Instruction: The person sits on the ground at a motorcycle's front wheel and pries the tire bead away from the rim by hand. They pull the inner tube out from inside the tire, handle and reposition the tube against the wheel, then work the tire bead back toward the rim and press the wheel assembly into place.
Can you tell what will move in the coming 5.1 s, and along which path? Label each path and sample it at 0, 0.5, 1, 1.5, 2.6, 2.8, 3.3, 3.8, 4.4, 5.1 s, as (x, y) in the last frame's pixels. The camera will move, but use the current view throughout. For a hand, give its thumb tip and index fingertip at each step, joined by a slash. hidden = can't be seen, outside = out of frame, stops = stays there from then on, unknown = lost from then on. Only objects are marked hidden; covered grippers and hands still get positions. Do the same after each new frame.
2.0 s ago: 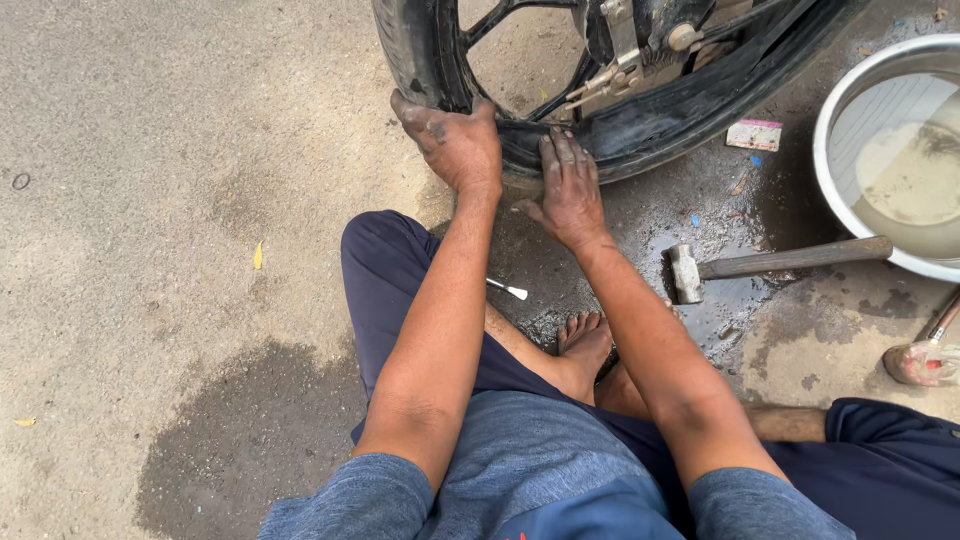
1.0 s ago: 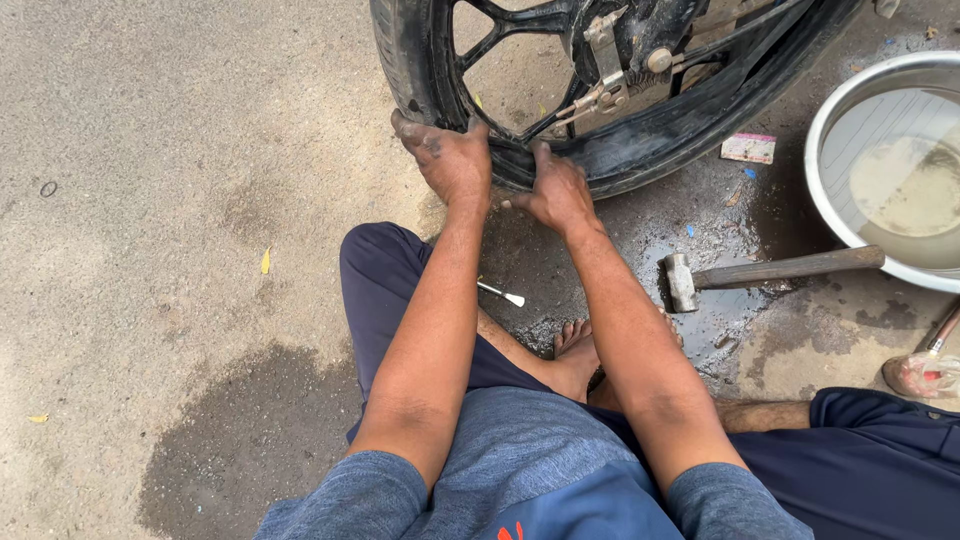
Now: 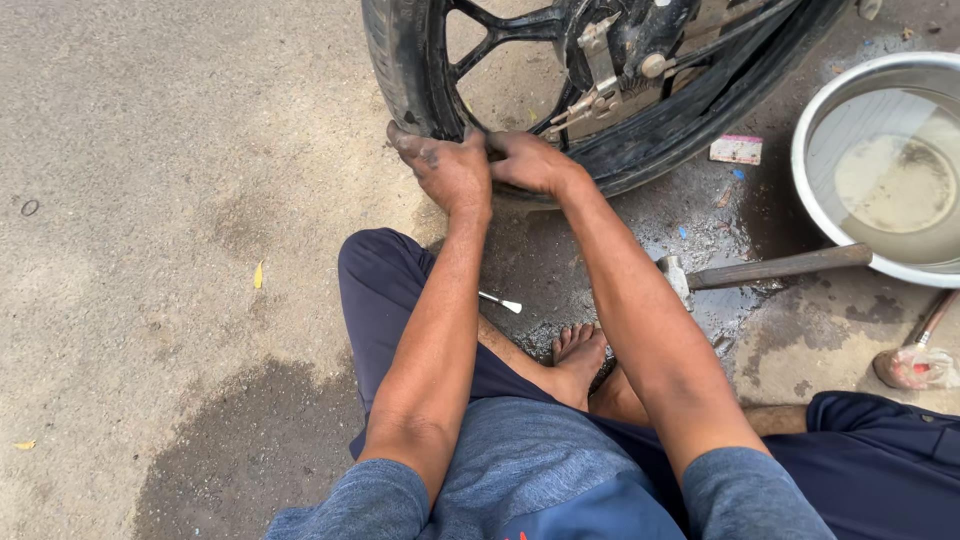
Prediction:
black motorcycle wheel with tire: (593, 72) (582, 23) (576, 1) (578, 29) (600, 63) (593, 61) (518, 0) (501, 18) (523, 90) (536, 69)
black rubber inner tube: (630, 143) (648, 134) (601, 159) (542, 162) (550, 145) (540, 154) (465, 150) (481, 162) (518, 173) (501, 171)
left hand: (476, 131)/(384, 129) (448, 132)/(406, 109) (430, 85)/(382, 62) outside (620, 184)/(605, 151) (596, 214)/(576, 166) (593, 232)/(580, 169) (603, 244)/(599, 184) (635, 248)/(623, 172) (610, 189)/(608, 186)
right hand: (480, 168)/(478, 151) (608, 140)/(602, 143) (689, 98)/(730, 103) (615, 164)/(639, 181) (616, 135)/(629, 125) (587, 152)/(601, 154) (525, 168)/(553, 170) (570, 161)/(579, 158) (659, 157)/(674, 140) (629, 170)/(643, 159)

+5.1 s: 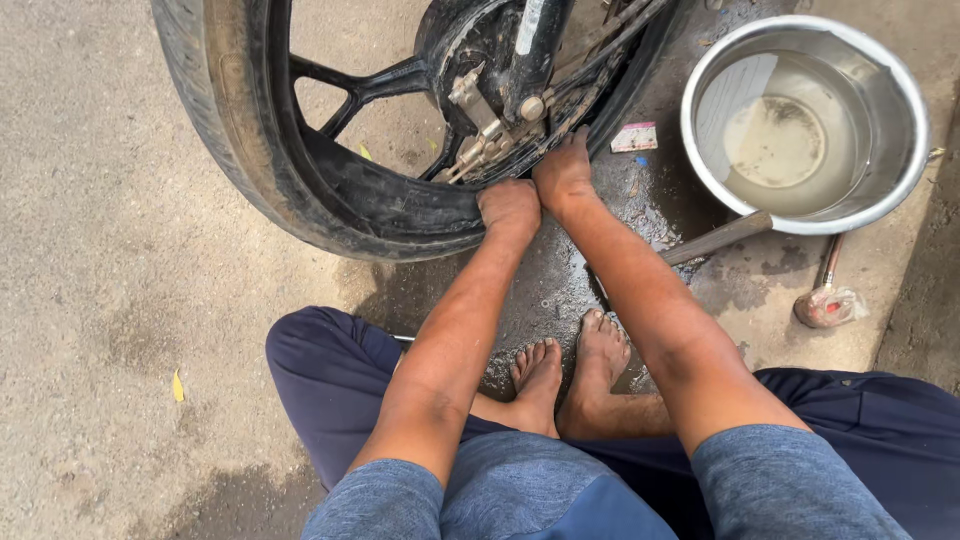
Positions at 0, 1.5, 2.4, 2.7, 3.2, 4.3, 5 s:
black motorcycle wheel with tire: (420, 93) (454, 98) (462, 90) (445, 92) (476, 102) (451, 94) (437, 19)
black rubber inner tube: (413, 202) (369, 175) hidden hidden hidden hidden hidden
left hand: (525, 197)/(522, 193) (468, 218)/(461, 208) (410, 223)/(406, 188) (408, 221)/(405, 194) (422, 224)/(419, 210) (451, 226)/(441, 215) (445, 221)/(434, 183)
right hand: (538, 175)/(549, 160) (498, 228)/(502, 199) (474, 215)/(480, 178) (446, 241)/(458, 200) (463, 235)/(469, 209) (473, 238)/(480, 214) (489, 189)/(494, 174)

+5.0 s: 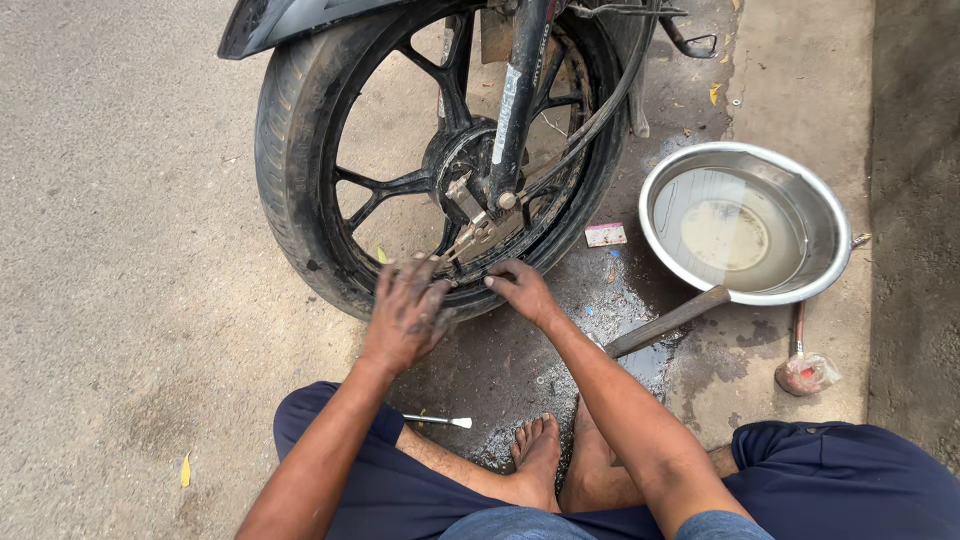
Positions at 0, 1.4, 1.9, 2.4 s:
black motorcycle wheel with tire: (442, 158) (434, 203) (422, 247) (442, 285)
wooden-handled sledge hammer: (655, 327) outside hidden hidden
right hand: (486, 281)/(490, 270) outside (885, 297)/(886, 286) unknown

